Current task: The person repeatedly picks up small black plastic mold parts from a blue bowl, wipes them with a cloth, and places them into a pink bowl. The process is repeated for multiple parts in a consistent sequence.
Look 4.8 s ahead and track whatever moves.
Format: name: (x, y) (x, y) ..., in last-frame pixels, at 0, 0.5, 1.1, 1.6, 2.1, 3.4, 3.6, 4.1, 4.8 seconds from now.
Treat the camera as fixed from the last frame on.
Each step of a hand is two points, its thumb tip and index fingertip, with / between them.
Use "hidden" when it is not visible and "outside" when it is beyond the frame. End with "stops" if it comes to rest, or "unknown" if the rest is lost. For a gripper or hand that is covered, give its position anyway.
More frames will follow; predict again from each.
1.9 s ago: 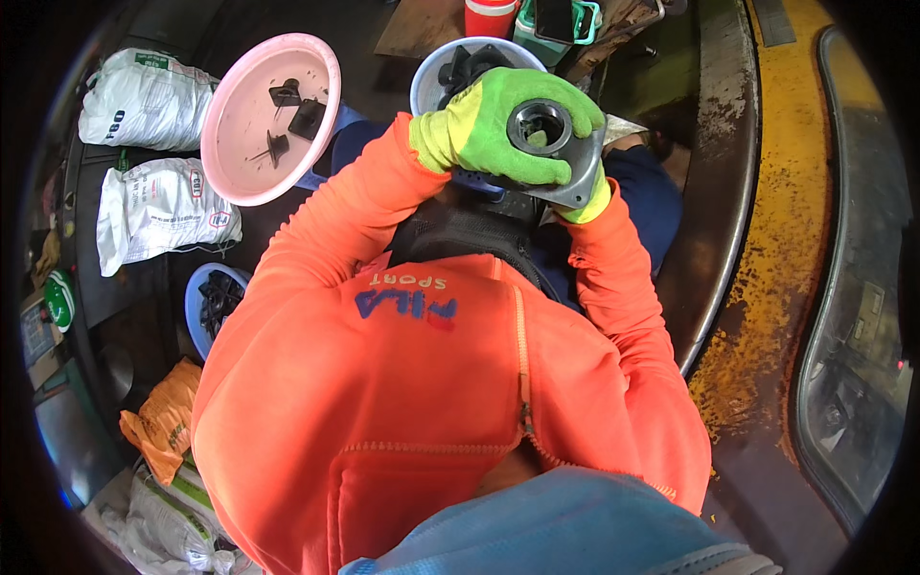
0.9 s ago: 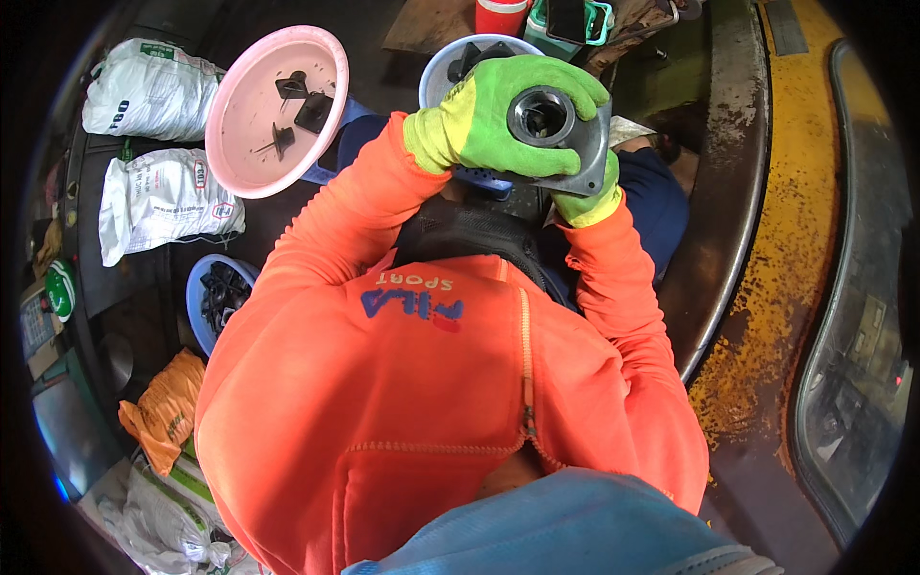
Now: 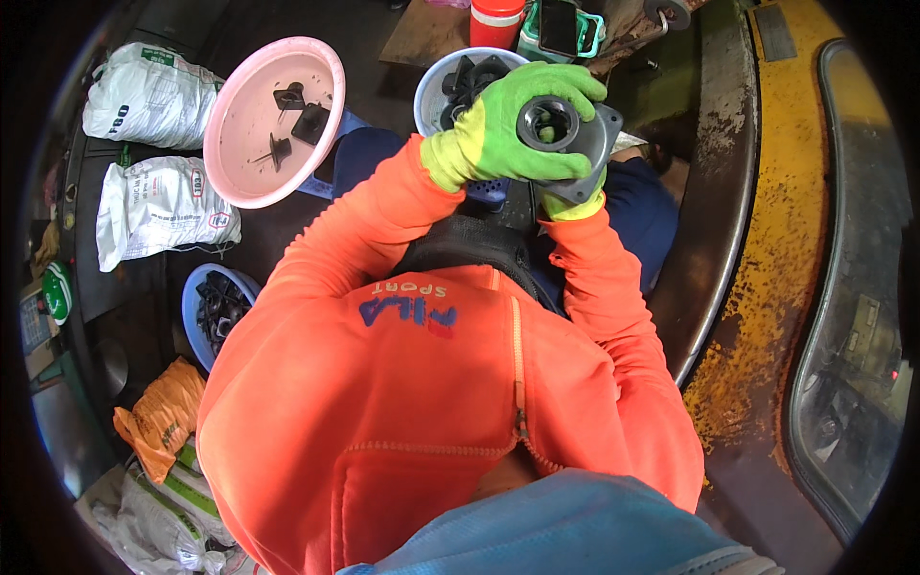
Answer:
black plastic horn-shaped part with square flange: (561, 137) (552, 148) (529, 202) (565, 143) (537, 186) (477, 120) (480, 126) (477, 109) (499, 91)
left hand: (579, 168)/(593, 114) (561, 184)/(583, 141) (499, 242)/(559, 219) (575, 172)/(591, 121) (534, 228)/(574, 188) (457, 73)/(499, 72) (478, 86)/(513, 79) (468, 80)/(502, 54) (508, 122)/(501, 26)
right hand: (524, 131)/(533, 85) (514, 167)/(520, 119) (506, 211)/(502, 171) (543, 134)/(552, 92) (508, 211)/(498, 153) (546, 132)/(540, 111) (533, 132)/(528, 107) (522, 135)/(517, 114) (532, 139)/(497, 141)

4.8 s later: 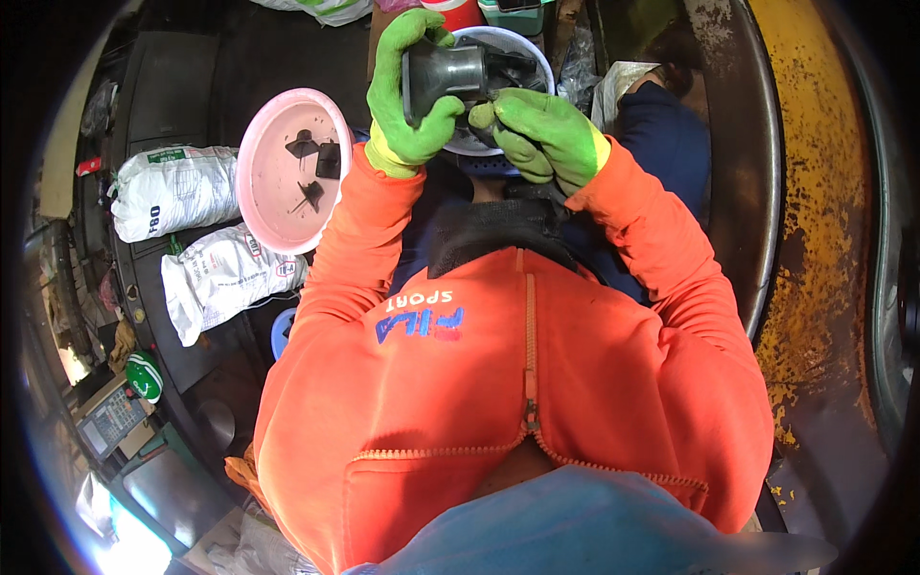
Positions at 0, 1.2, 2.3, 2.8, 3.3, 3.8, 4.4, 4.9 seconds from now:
black plastic horn-shaped part with square flange: (441, 78) (454, 100) (439, 79) (444, 78) (330, 157) (297, 350) hidden hidden
small trimming knife: (489, 98) (503, 85) (495, 92) (490, 98) (513, 17) (529, 35) (545, 55) (542, 73)
left hand: (465, 103)/(409, 18) (421, 88)/(461, 47) (442, 114)/(418, 22) (470, 121)/(432, 50) (305, 167)/(311, 125) (300, 366)/(303, 355) (454, 106)/(438, 84) (486, 86)/(445, 61)
right hand: (502, 107)/(471, 123) (512, 96)/(499, 74) (499, 102)/(477, 103) (495, 104)/(469, 128) (510, 26)/(508, 18) (523, 60)/(527, 52) (551, 66)/(542, 49) (543, 80)/(541, 71)

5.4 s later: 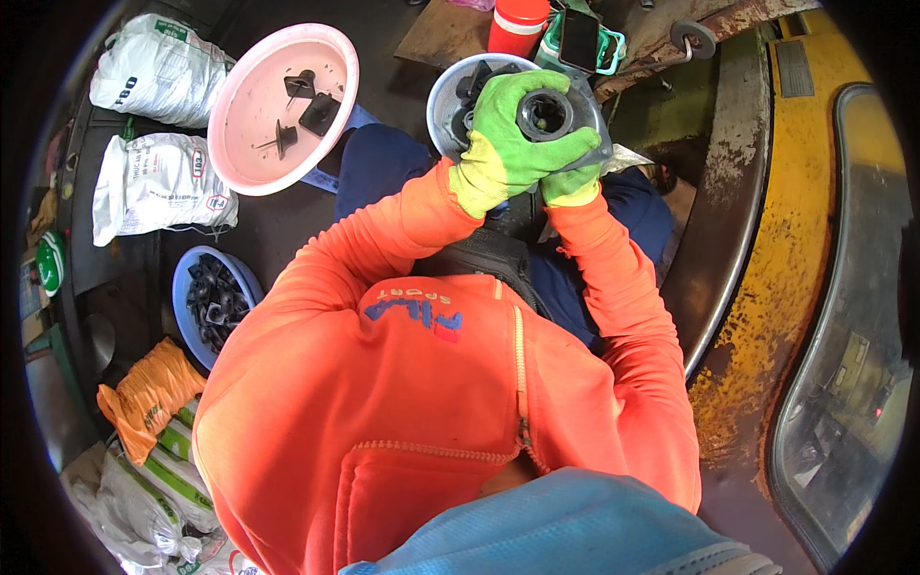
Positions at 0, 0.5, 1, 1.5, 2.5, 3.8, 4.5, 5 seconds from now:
black plastic horn-shaped part with square flange: (558, 124) (551, 155) (564, 148) (546, 169) (573, 139) (576, 132) (560, 190) (527, 105)
left hand: (585, 142)/(563, 93) (556, 180)/(577, 146) (566, 167)/(593, 128) (549, 198)/(580, 159) (591, 158)/(595, 113) (589, 150)/(590, 106) (553, 225)/(585, 193) (532, 81)/(555, 59)
right hand: (539, 113)/(542, 82) (531, 178)/(522, 124) (519, 157)/(530, 103) (517, 189)/(513, 141) (540, 125)/(542, 93) (566, 125)/(572, 91) (533, 204)/(521, 155) (606, 107)/(553, 103)

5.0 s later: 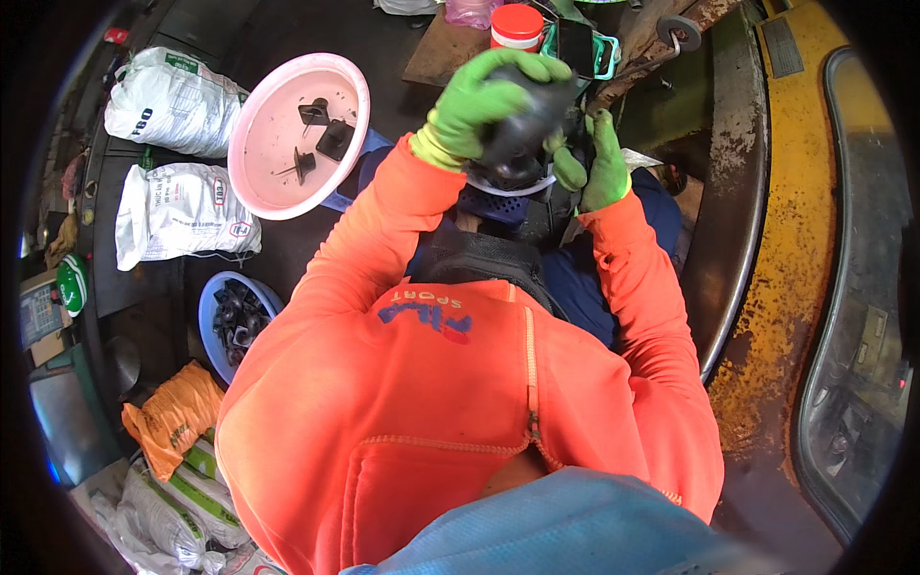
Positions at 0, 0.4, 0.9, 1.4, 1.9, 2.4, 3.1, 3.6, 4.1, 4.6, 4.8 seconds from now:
black plastic horn-shaped part with square flange: (523, 115) (524, 134) (494, 138) (495, 127) (502, 114) (522, 110) (522, 171) (506, 159) (498, 137) (499, 121) (506, 118)
small trimming knife: (585, 118) (568, 124) (547, 133) (535, 136) (534, 133) (548, 145) (534, 150) (537, 143) (541, 136) stops
left hand: (525, 92)/(545, 69) (475, 81)/(546, 95) (470, 97)/(504, 89) (474, 101)/(506, 74) (487, 112)/(508, 59) (522, 134)/(524, 81) (455, 119)/(519, 118) (476, 105)/(550, 116) (484, 113)/(519, 80) (482, 125)/(514, 64) (489, 131)/(518, 55)
right hand: (602, 110)/(552, 112) (564, 121)/(551, 103) (555, 142)/(549, 122) (540, 151)/(534, 128) (538, 144)/(525, 132) (558, 145)/(530, 155) (547, 158)/(538, 140) (553, 154)/(545, 133) (551, 146)/(546, 127) (539, 154)/(536, 131) (542, 150)/(532, 134)

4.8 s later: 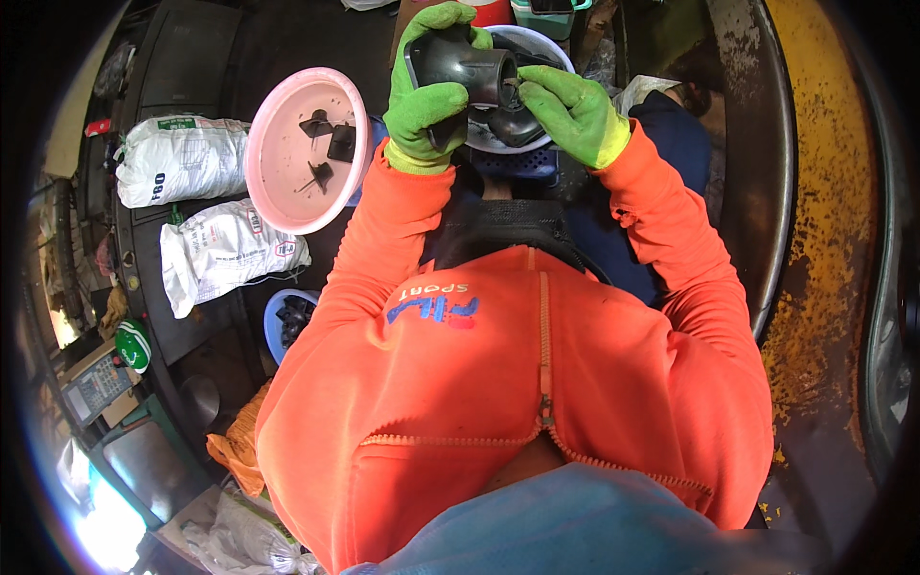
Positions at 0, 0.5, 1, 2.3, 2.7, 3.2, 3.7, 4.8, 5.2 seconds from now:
black plastic horn-shaped part with square flange: (460, 78) (466, 66) (424, 53) hidden hidden hidden hidden hidden hidden
black plastic horn-shaped part with square flange: hidden hidden (514, 108) (514, 108) (517, 113) (497, 46) (540, 42) (543, 60) (540, 63)
small trimming knife: (513, 82) (517, 91) (572, 34) (560, 15) (566, 44) hidden hidden hidden hidden
left hand: (445, 97)/(449, 11) (479, 104)/(449, 17) (435, 66)/outside (432, 116)/(438, 106) (532, 123)/(512, 104) (522, 58)/(486, 12) (570, 53)/(520, 8) (579, 85)/(544, 27) (573, 79)/(542, 25)
right hand: (522, 97)/(508, 83) (522, 95)/(496, 94) (562, 26)/(538, 31) (564, 27)/(566, 17) (569, 49)/(572, 37) (524, 76)/(508, 44) (524, 45)/(525, 23) (520, 67)/(513, 42) (512, 76)/(502, 32)

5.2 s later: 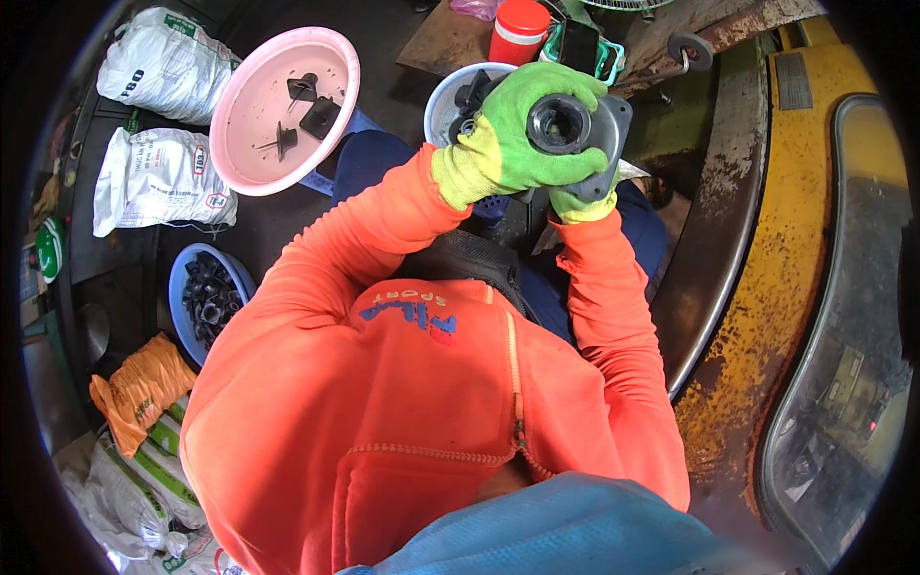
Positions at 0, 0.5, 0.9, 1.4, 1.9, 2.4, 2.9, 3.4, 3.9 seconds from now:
black plastic horn-shaped part with square flange: (574, 135) (548, 186) (565, 134) (554, 162) (544, 181) (566, 138) (568, 129) (562, 166) (553, 180)
left hand: (589, 159)/(592, 104) (538, 217)/(578, 184) (581, 168)/(580, 97) (558, 186)/(582, 148) (523, 204)/(595, 176) (582, 159)/(586, 104) (595, 149)/(580, 95) (572, 193)/(588, 149) (558, 213)/(589, 174)
right hand: (539, 132)/(547, 88) (509, 206)/(504, 147) (541, 126)/(548, 90) (510, 178)/(514, 135) (500, 193)/(524, 130) (544, 135)/(560, 96) (561, 130)/(562, 94) (507, 187)/(529, 121) (510, 191)/(523, 137)

